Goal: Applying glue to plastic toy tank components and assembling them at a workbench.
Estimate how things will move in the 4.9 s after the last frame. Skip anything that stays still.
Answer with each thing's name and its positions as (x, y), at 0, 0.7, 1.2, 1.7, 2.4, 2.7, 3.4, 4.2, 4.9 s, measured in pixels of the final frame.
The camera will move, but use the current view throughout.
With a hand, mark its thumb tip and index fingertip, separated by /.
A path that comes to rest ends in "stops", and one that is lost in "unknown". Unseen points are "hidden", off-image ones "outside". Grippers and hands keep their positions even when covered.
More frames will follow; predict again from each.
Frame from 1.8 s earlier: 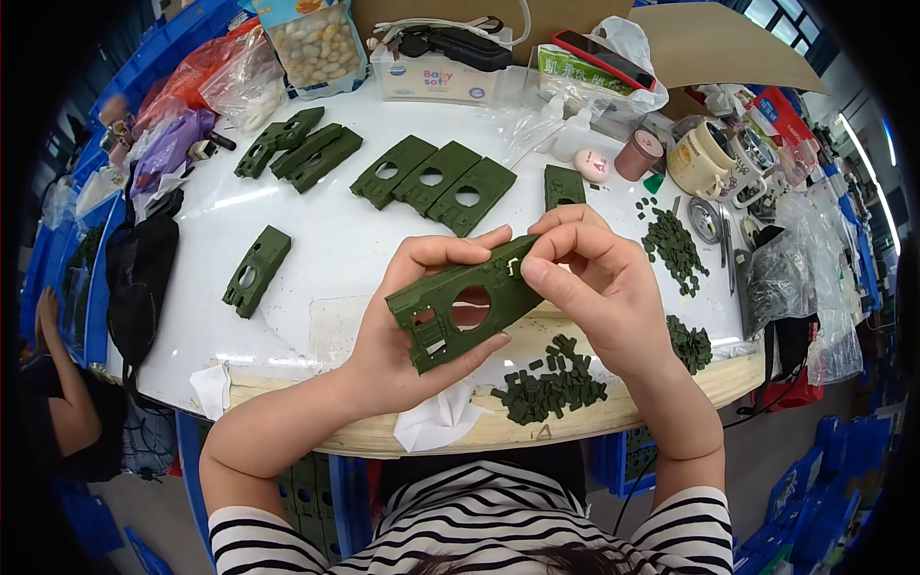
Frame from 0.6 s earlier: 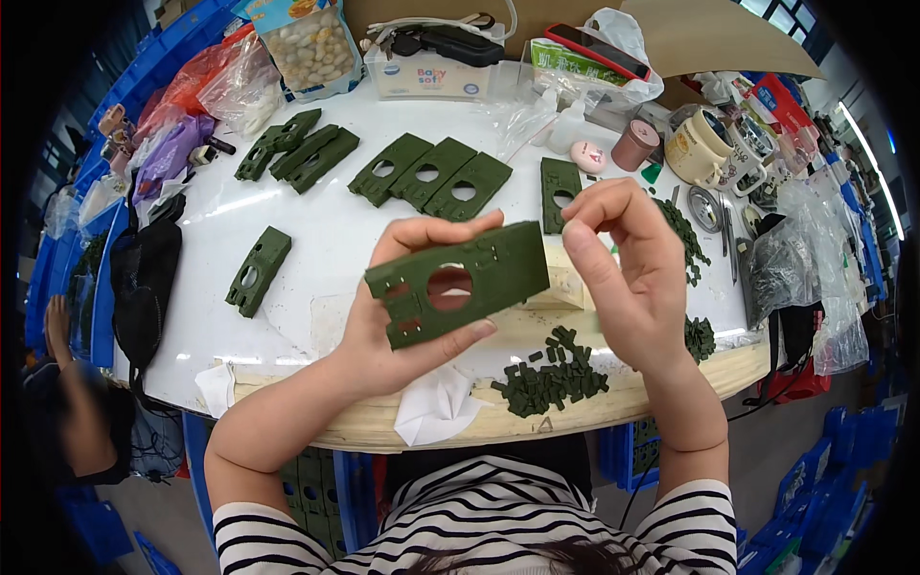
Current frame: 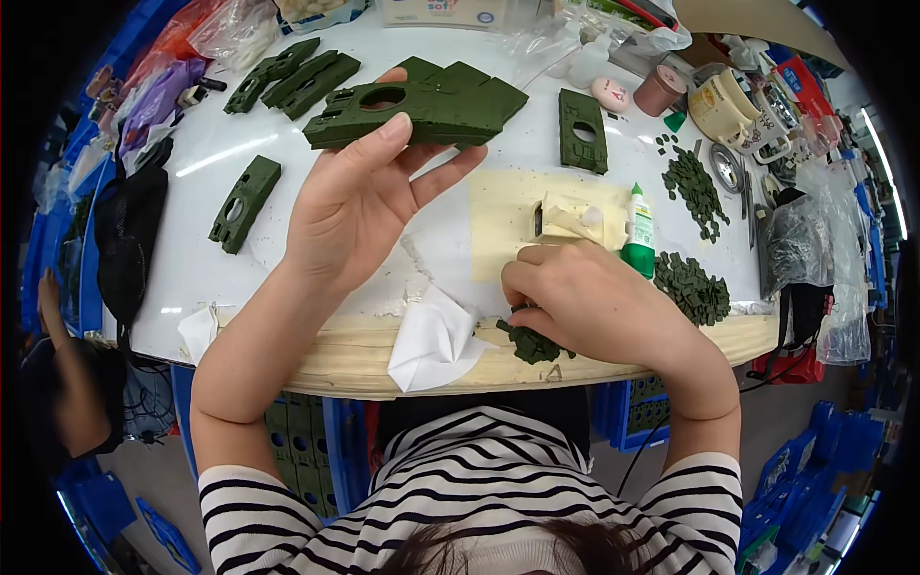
green plastic tank hull: (400, 111) (477, 197) (508, 251) (506, 268) (505, 267) (505, 267) (514, 282) (465, 227) (474, 197)
small green plastic part: hidden (590, 166) (552, 201) (504, 234) (501, 230) (498, 228) hidden hidden hidden
left hand: (391, 114)/(424, 68) (478, 236)/(495, 132) (503, 292)/(529, 190) (512, 314)/(535, 219) (514, 310)/(532, 213) (513, 309)/(533, 207) (506, 320)/(542, 218) (460, 258)/(516, 196) (512, 248)/(525, 153)
right hand: (524, 316)/(532, 299) (598, 178)/(585, 162) (564, 205)/(558, 200) (519, 250)/(529, 241) (516, 246)/(524, 236) (513, 245)/(526, 233) (523, 244)/(540, 215) (553, 297)/(577, 174) (674, 282)/(676, 269)

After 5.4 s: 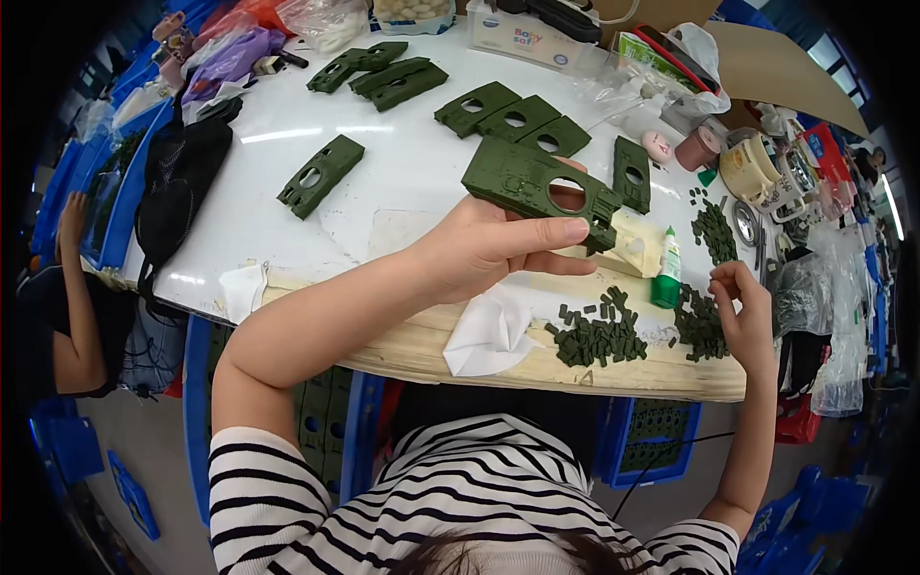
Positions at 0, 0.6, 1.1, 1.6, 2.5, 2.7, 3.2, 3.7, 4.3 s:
green plastic tank hull: (543, 191) (512, 176) (518, 195) (520, 201) (520, 201) (517, 196) (509, 176) (513, 186) (510, 187)
small green plastic part: hidden (614, 173) (593, 218) (584, 234) (579, 234) (582, 227) hidden hidden hidden
left hand: (586, 224)/(589, 180) (558, 207)/(556, 147) (570, 228)/(568, 167) (568, 241)/(573, 175) (569, 241)/(574, 174) (567, 233)/(572, 168) (560, 207)/(556, 142) (560, 226)/(559, 143) (561, 224)/(561, 145)
right hand: (716, 287)/(716, 284) (625, 185)/(616, 180) (603, 232)/(604, 224) (594, 244)/(599, 240) (593, 243)/(607, 236) (595, 241)/(602, 226) (576, 260)/(580, 203) (580, 256)/(586, 213) (579, 253)/(590, 211)

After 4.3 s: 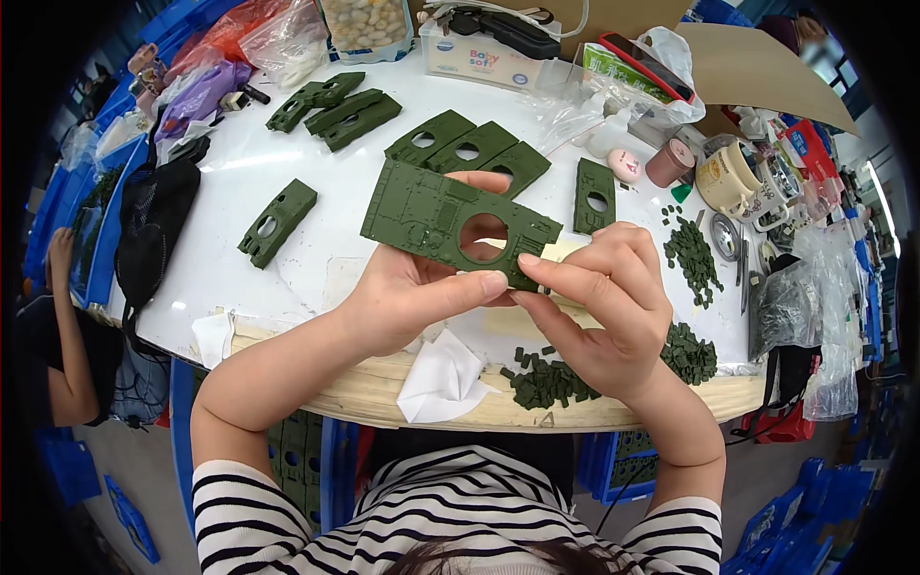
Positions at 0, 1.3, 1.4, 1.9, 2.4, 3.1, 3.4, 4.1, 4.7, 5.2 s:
green plastic tank hull: (461, 227) (357, 232) stops
green plastic tank hull: (276, 221) (276, 221) (276, 221) (297, 183) (510, 229) (535, 258) (539, 266) (539, 280) (539, 285) (538, 287)
small green plastic part: hidden hidden hidden hidden hidden (601, 234) (596, 240) (577, 251) stops
left hand: (500, 277)/(505, 185) (286, 237)/(267, 203) (269, 243)/(240, 201) (282, 235)/(263, 183) (465, 279)/(476, 191) (498, 298)/(500, 229) (501, 308)/(508, 239) (494, 312)/(511, 249) (495, 321)/(509, 258) (496, 326)/(510, 259)
right hand: (527, 300)/(530, 261) (685, 247)/(689, 239) (696, 245)/(697, 237) (673, 215)/(678, 213) (666, 212)/(670, 206) (612, 242)/(602, 229) (603, 254)/(601, 247) (592, 259)/(590, 256) (589, 263)/(596, 264) (590, 265)/(596, 267)

